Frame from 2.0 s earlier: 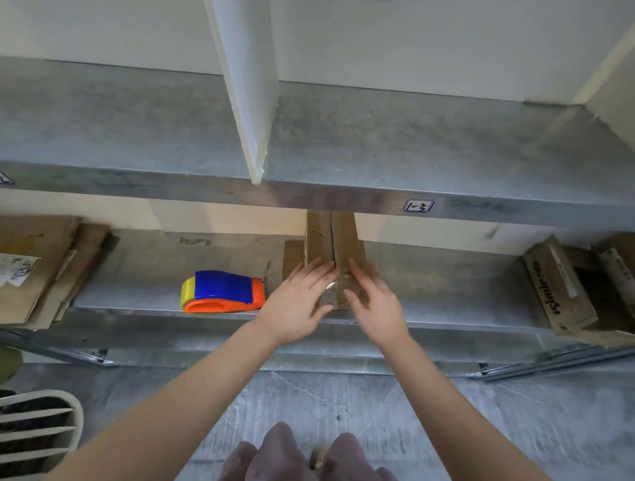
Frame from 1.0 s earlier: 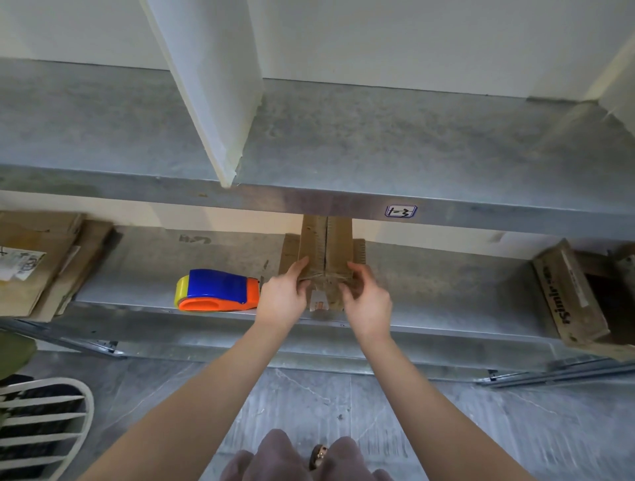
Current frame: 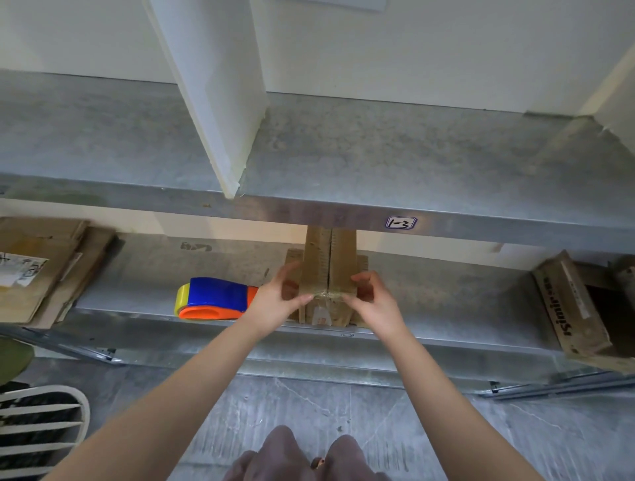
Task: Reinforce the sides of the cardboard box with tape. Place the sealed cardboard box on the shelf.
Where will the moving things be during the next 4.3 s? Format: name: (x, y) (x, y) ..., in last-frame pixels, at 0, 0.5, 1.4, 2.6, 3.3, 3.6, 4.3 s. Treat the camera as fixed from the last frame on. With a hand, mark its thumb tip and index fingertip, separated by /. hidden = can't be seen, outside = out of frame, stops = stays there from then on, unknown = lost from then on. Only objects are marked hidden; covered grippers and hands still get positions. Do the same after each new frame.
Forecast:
small brown cardboard box: (328, 275) (331, 305) (343, 265) (412, 287) (553, 308) (549, 304) (542, 301)
left hand: (314, 293)/(303, 264) (319, 296)/(296, 269) (318, 317)/(308, 254) (338, 335)/(343, 294) (554, 364)/(529, 319) (569, 361)/(537, 334) (559, 356)/(529, 321)
right hand: (341, 294)/(353, 275) (345, 299)/(364, 284) (359, 308)/(375, 265) (401, 346)/(429, 327) (579, 372)/(603, 347) (578, 362)/(609, 344) (590, 368)/(624, 358)

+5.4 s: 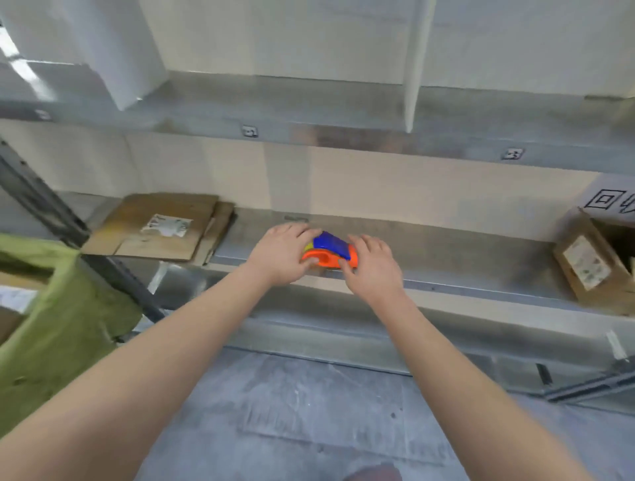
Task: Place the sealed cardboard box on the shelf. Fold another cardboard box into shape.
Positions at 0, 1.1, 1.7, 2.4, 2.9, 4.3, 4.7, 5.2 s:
cardboard box with yellow tape and white label: (154, 227) (186, 246) (193, 255) (217, 241) (317, 264) (446, 247) (439, 249) (444, 256)
left hand: (319, 258)/(317, 229) (101, 224)/(98, 210) (107, 233)/(109, 220) (127, 219)/(129, 190) (248, 267)/(242, 230) (462, 227)/(446, 215) (440, 221)/(419, 182) (445, 231)/(437, 208)
right hand: (341, 261)/(349, 239) (169, 231)/(185, 218) (181, 239)/(201, 225) (211, 232)/(237, 204) (343, 280)/(368, 241) (518, 232)/(513, 230) (503, 230)/(520, 194) (506, 239)/(511, 213)

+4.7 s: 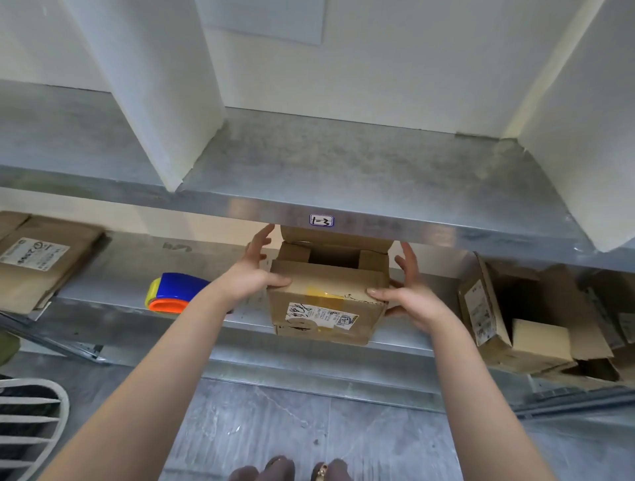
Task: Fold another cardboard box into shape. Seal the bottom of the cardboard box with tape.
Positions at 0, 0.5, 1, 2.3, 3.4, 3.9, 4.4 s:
blue and orange tape dispenser: (180, 294) (180, 294) (180, 294) (180, 294) (196, 297) (194, 298) (152, 298)
cardboard box with yellow tape and white label: (329, 291) (331, 301) (320, 313) (321, 307) (335, 306) stops
left hand: (292, 278)/(276, 226) (294, 292)/(294, 259) (284, 310)/(284, 275) (295, 299)/(294, 267) (185, 304)/(199, 277) (182, 307)/(196, 279) (139, 314)/(154, 281)
right hand: (366, 291)/(397, 242) (369, 303)/(379, 268) (361, 314)/(370, 278) (351, 302)/(354, 279) (225, 315)/(237, 291) (229, 319)/(241, 298) (222, 315)/(232, 292)

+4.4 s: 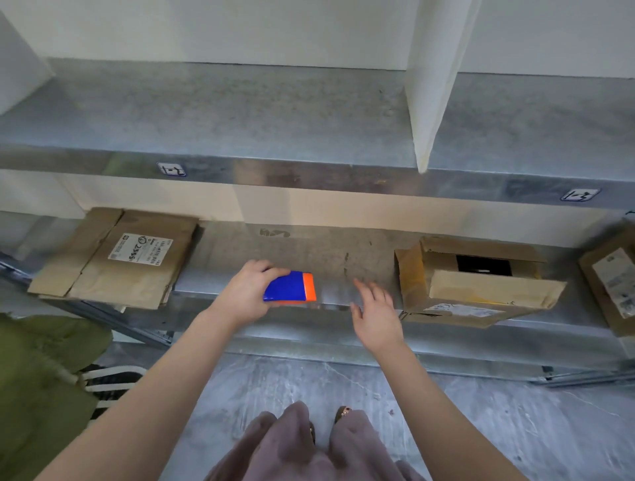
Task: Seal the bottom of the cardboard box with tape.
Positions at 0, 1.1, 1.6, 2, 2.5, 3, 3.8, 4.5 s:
blue and orange tape dispenser: (282, 288) (450, 264) (460, 260) (445, 252) (465, 245) (463, 247) (471, 249) (425, 250)
left hand: (280, 304)/(287, 270) (412, 276)/(451, 235) (441, 275)/(456, 229) (428, 258)/(444, 224) (458, 251)/(468, 217) (456, 252)/(467, 219) (471, 263)/(472, 227) (417, 264)/(425, 228)
right hand: (355, 300)/(358, 276) (501, 262)/(500, 266) (579, 267)/(581, 271) (559, 262)/(556, 265) (556, 254)/(548, 257) (531, 268)/(543, 270) (525, 287)/(532, 249) (502, 282)/(525, 252)

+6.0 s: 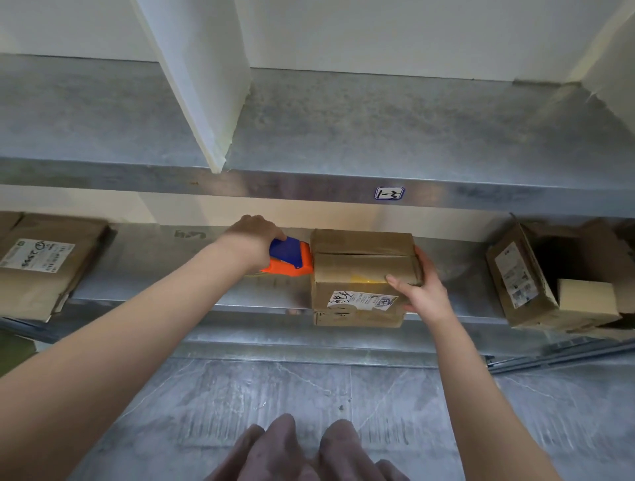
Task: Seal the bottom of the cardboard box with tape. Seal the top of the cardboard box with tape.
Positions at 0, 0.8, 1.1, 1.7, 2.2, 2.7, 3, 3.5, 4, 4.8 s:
blue and orange tape dispenser: (283, 256) (276, 266) (265, 288) (249, 278) stops
cardboard box with yellow tape and white label: (363, 277) (364, 276) (364, 277) (362, 277) (367, 275) (363, 278) (365, 276) (372, 270) (354, 253) (353, 267)
left hand: (266, 254)/(285, 233) (263, 279)/(268, 246) (254, 294)/(266, 269) (327, 268)/(322, 235) (347, 266)/(344, 248) (340, 305)/(335, 243) (350, 296)/(329, 241) (361, 306)/(348, 263) (352, 286)/(338, 254) (233, 309)/(234, 267)
right hand: (385, 276)/(412, 245) (384, 273)/(412, 243) (389, 276)/(415, 246) (388, 279)/(411, 248) (381, 276)/(388, 245) (397, 287)/(406, 247) (400, 268)/(423, 245) (373, 306)/(387, 266) (362, 280)/(377, 245) (263, 298)/(268, 269)

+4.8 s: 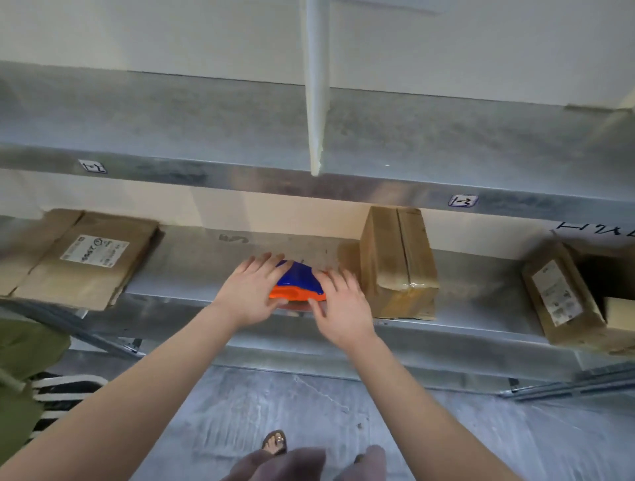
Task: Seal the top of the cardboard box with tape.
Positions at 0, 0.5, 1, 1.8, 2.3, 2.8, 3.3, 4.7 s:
blue and orange tape dispenser: (295, 283) (306, 283) (267, 272) (393, 252) (415, 263) (401, 263) (400, 266) (395, 276)
left hand: (282, 308)/(283, 269) (306, 291)/(307, 265) (258, 284)/(267, 257) (375, 266)/(394, 227) (402, 283)/(412, 238) (389, 280)/(400, 239) (386, 283)/(398, 242) (379, 292)/(393, 253)
right hand: (313, 299)/(317, 273) (324, 299)/(341, 281) (322, 293)/(329, 273) (432, 262)/(414, 264) (461, 259)/(442, 268) (442, 262)/(429, 267) (442, 265)/(432, 271) (430, 279)/(425, 276)

